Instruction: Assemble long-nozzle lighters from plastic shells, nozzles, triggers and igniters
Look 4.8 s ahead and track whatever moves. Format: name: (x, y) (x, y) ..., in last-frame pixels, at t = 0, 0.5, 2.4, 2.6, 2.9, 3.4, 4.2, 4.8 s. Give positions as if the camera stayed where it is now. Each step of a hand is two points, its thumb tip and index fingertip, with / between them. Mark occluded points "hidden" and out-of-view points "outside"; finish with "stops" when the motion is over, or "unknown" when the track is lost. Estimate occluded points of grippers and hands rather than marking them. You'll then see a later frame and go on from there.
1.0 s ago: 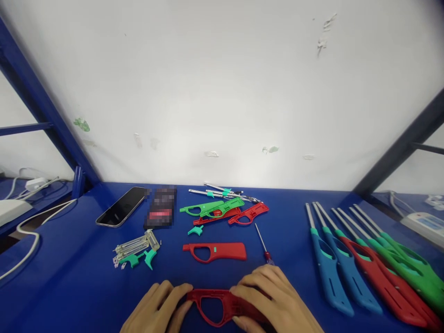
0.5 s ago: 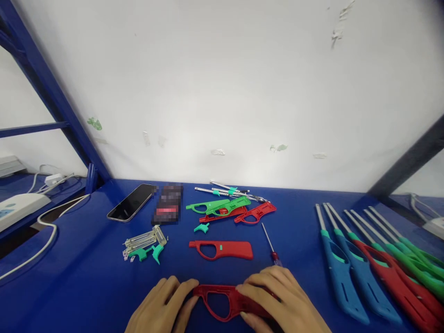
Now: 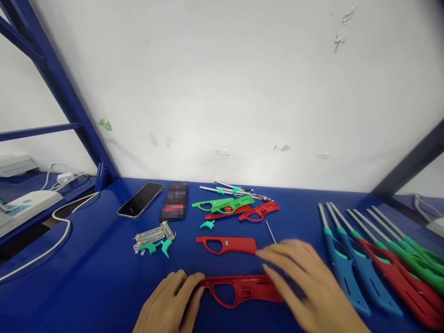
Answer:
red lighter shell half: (243, 289) (243, 289) (243, 289) (243, 289) (243, 289) (243, 289) (237, 294) (235, 296)
metal nozzle with green collar and wires: (233, 192) (234, 191) (205, 280) (205, 294) (203, 289) (192, 288) (195, 291) (191, 288)
left hand: (197, 291)/(202, 274) (195, 291)/(201, 276) (170, 315)/(185, 310) (190, 303)/(199, 293) (188, 301)/(196, 288) (175, 299)/(186, 283) (191, 297)/(202, 274) (195, 291)/(209, 279)
right hand: (272, 267)/(258, 252) (250, 198)/(249, 189) (264, 277)/(230, 280) (255, 288)/(226, 297) (229, 286)/(217, 281) (231, 278)/(218, 273) (247, 293)/(238, 290) (246, 295)/(238, 289)

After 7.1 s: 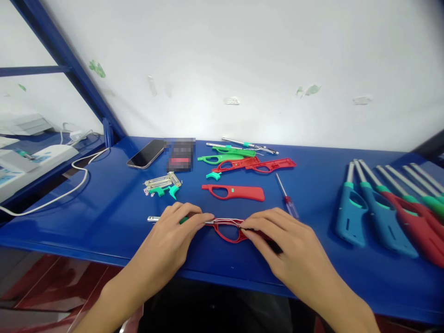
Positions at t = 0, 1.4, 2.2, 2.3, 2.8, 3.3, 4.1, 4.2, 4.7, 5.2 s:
left hand: (195, 223)/(214, 216) (228, 219)/(228, 221) (228, 221)/(229, 221) (227, 222)/(229, 221) (219, 223)/(226, 219) (207, 221)/(214, 220) (205, 222)/(219, 218) stops
right hand: (250, 230)/(243, 230) (252, 229)/(244, 229) (252, 229)/(245, 228) (253, 229)/(245, 228) (252, 229)/(245, 229) (251, 230)/(245, 230) (252, 230)/(245, 230) (252, 229)/(245, 230) (251, 229)/(245, 230) (259, 233)/(246, 232)

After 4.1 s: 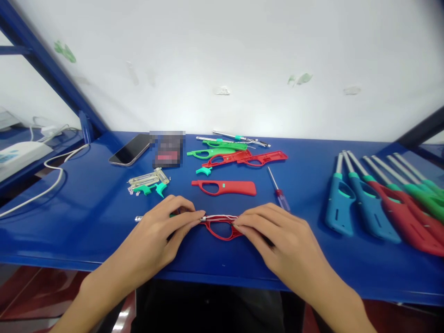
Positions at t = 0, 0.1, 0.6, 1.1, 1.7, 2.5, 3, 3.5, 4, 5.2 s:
metal nozzle with green collar and wires: (185, 218) (184, 219) (182, 220) (183, 219) (183, 219) (182, 220) (181, 221) (181, 221) (178, 224) (176, 221)
left hand: (194, 220)/(209, 215) (194, 220)/(209, 216) (193, 220)/(208, 218) (194, 220)/(209, 214) (218, 217)/(228, 220) (216, 219)/(224, 223) (215, 220)/(224, 223) (218, 222)/(229, 213) (217, 226)/(230, 217) (223, 235)/(236, 233)
right hand: (243, 226)/(236, 226) (243, 226)/(236, 226) (242, 225)/(235, 227) (250, 229)/(237, 228) (250, 227)/(239, 229) (248, 227)/(241, 230) (244, 228)/(241, 233) (243, 230)/(240, 228) (251, 233)/(246, 229) (251, 236)/(240, 235)

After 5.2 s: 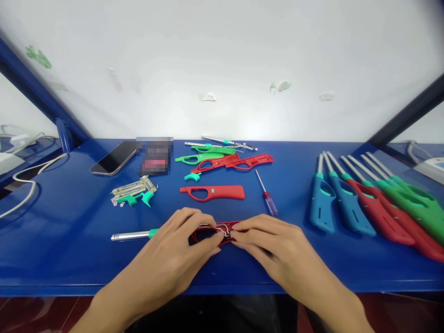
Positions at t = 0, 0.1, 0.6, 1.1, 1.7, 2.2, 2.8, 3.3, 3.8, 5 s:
metal nozzle with green collar and wires: (162, 232) (162, 232) (163, 228) (167, 222) (168, 220) (170, 218) (176, 220) (181, 217) (173, 217) (175, 213)
green plastic trigger: (192, 177) (192, 177) (192, 177) (192, 177) (192, 177) (192, 177) (194, 176) (203, 221) (202, 233) (210, 228)
left hand: (211, 243)/(225, 240) (212, 244)/(225, 238) (210, 239)/(222, 236) (208, 233)/(217, 236) (206, 229)/(213, 232) (204, 229)/(215, 228) (187, 174)/(190, 175) (188, 206)/(202, 213) (193, 219)/(203, 225) (194, 221)/(210, 226)
right hand: (240, 241)/(229, 241) (238, 241)/(229, 240) (237, 239)/(227, 237) (240, 239)/(226, 238) (234, 241)/(228, 236) (233, 240)/(229, 236) (235, 239)/(230, 238) (238, 236)/(228, 234) stops

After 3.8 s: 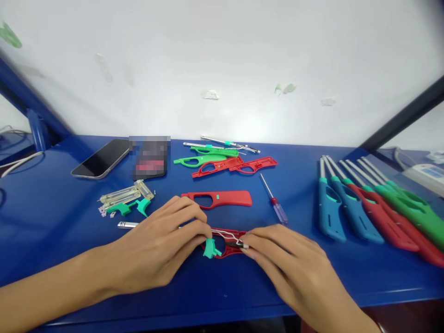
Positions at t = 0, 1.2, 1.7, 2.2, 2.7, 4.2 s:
red lighter shell half: (236, 243) (241, 240) (241, 242) (242, 242) (242, 245) (245, 262)
green plastic trigger: (211, 249) (221, 243) (225, 244) (226, 245) (227, 248) (225, 251)
left hand: (200, 232)/(212, 239) (203, 236)/(220, 240) (204, 235)/(222, 239) (202, 236)/(221, 239) (209, 240)/(222, 243) (215, 241)/(219, 245)
right hand: (252, 250)/(242, 245) (252, 252)/(241, 248) (255, 253)/(241, 247) (253, 252)/(243, 250) (255, 255)/(244, 251) (254, 260)/(241, 258)

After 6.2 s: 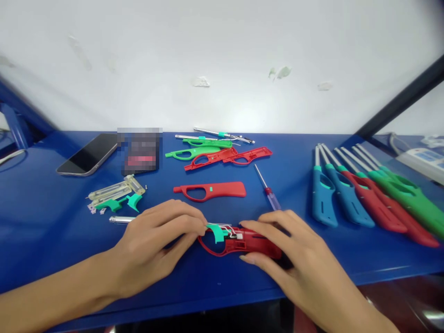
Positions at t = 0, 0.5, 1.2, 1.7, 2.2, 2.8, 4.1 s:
green plastic trigger: (218, 232) (219, 235) (220, 235) (219, 235) (218, 234) (221, 234) (225, 238)
left hand: (197, 225)/(206, 235) (199, 228)/(209, 233) (200, 228)/(210, 232) (199, 225)/(207, 235) (200, 222)/(200, 238) (204, 222)/(177, 242) (202, 222)/(223, 231)

